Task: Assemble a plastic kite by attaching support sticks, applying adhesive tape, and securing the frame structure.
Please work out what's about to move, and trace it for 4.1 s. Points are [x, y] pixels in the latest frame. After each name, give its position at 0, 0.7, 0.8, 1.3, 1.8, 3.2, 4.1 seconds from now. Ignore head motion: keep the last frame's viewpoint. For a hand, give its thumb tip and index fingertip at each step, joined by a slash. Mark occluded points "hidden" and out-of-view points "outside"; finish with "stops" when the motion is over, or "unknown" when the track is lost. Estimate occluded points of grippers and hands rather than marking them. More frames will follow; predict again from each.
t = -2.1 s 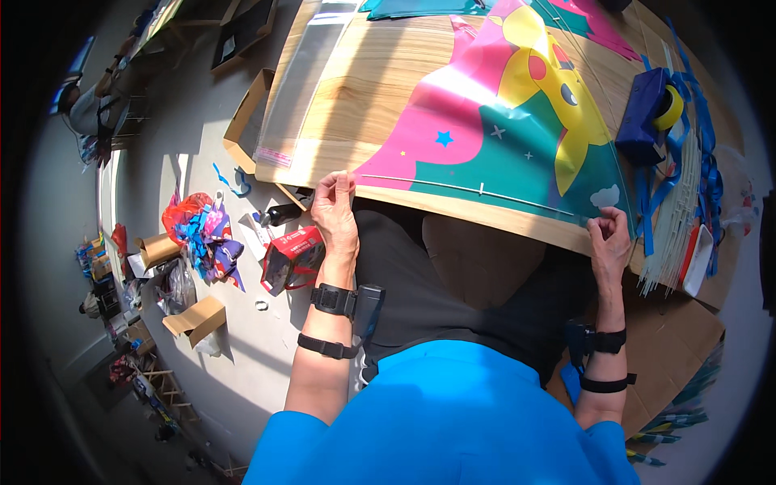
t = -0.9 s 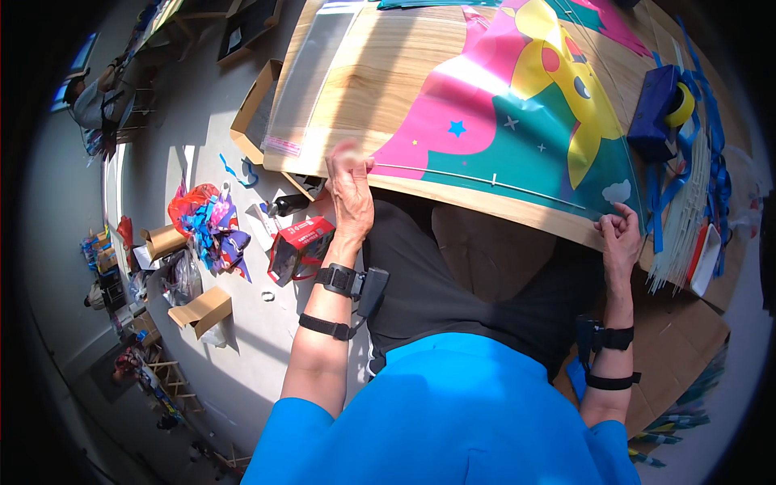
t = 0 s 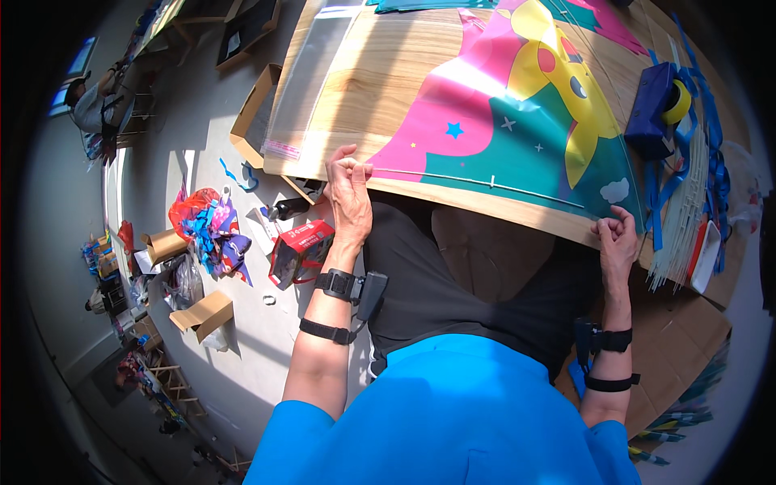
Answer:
left hand: [359, 162]/[361, 165] [344, 163]/[349, 167] [343, 163]/[347, 167] [330, 151]/[333, 156] [350, 165]/[352, 170] [365, 168]/[363, 174] [357, 167]/[356, 172]
right hand: [603, 221]/[611, 208] [600, 210]/[613, 200] [599, 208]/[613, 198] [601, 199]/[615, 191] [603, 207]/[613, 201] [601, 209]/[611, 201] [595, 208]/[609, 199]

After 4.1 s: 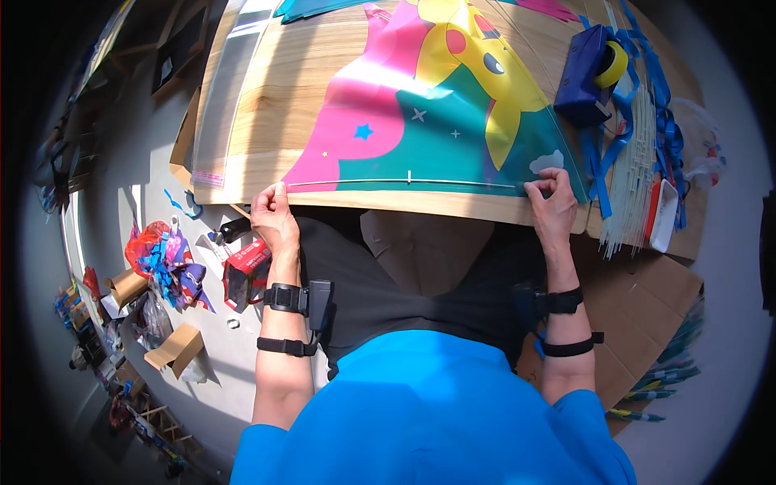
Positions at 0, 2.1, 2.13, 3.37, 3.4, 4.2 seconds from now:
left hand: [280, 183]/[280, 188] [279, 183]/[277, 187] [279, 183]/[277, 187] [275, 182]/[277, 183] [274, 181]/[276, 183] [262, 177]/[267, 179]

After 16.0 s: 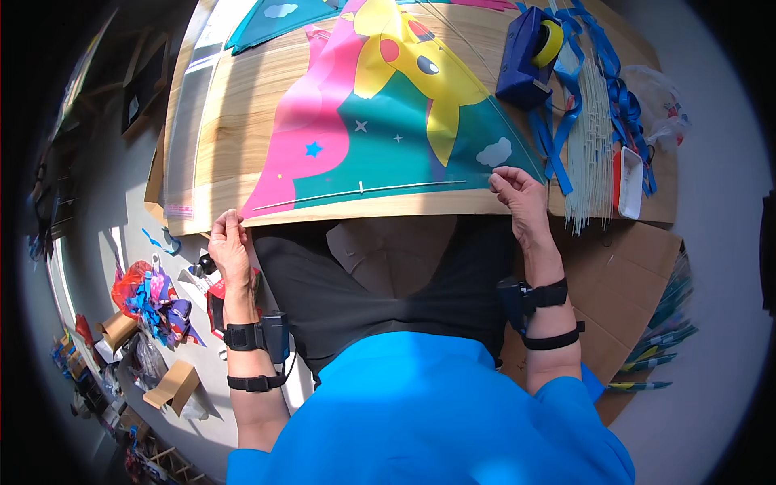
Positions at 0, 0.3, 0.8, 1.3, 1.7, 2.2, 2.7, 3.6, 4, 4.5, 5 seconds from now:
long strip of clear adhesive tape: [361, 194] [362, 200] [362, 197] [357, 192] [358, 191] [358, 191] [357, 191] [357, 194] [377, 221] [366, 192] [369, 190]
left hand: [230, 211]/[236, 212] [230, 225]/[235, 226] [236, 220]/[240, 223] [224, 214]/[230, 215] [225, 214]/[230, 216] [225, 214]/[229, 216] [226, 215]/[231, 217] [229, 218]/[235, 220] [256, 237]/[259, 241] [246, 210]/[250, 216] [252, 209]/[254, 211]

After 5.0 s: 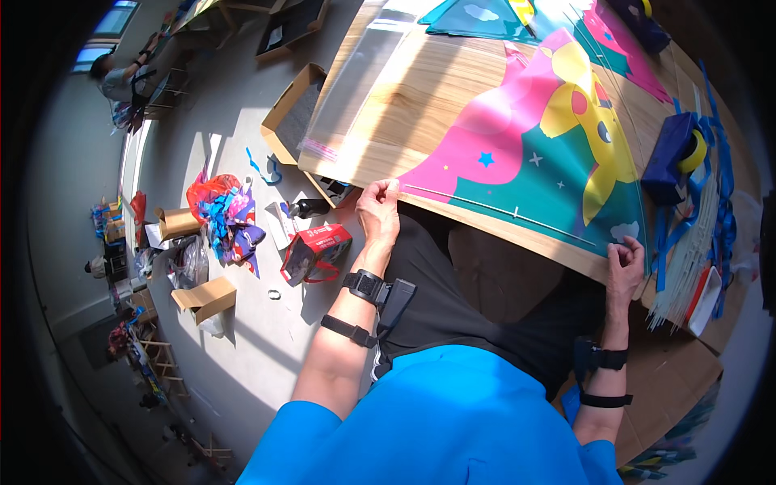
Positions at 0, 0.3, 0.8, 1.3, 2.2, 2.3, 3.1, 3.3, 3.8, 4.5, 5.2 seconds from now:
left hand: [394, 181]/[393, 184] [397, 180]/[394, 185] [394, 182]/[390, 186] [391, 180]/[386, 185] [393, 180]/[388, 183] [393, 180]/[387, 184] [397, 181]/[386, 182] [396, 181]/[387, 182] [397, 179]/[389, 182] [388, 179]/[374, 181] [386, 178]/[372, 180]

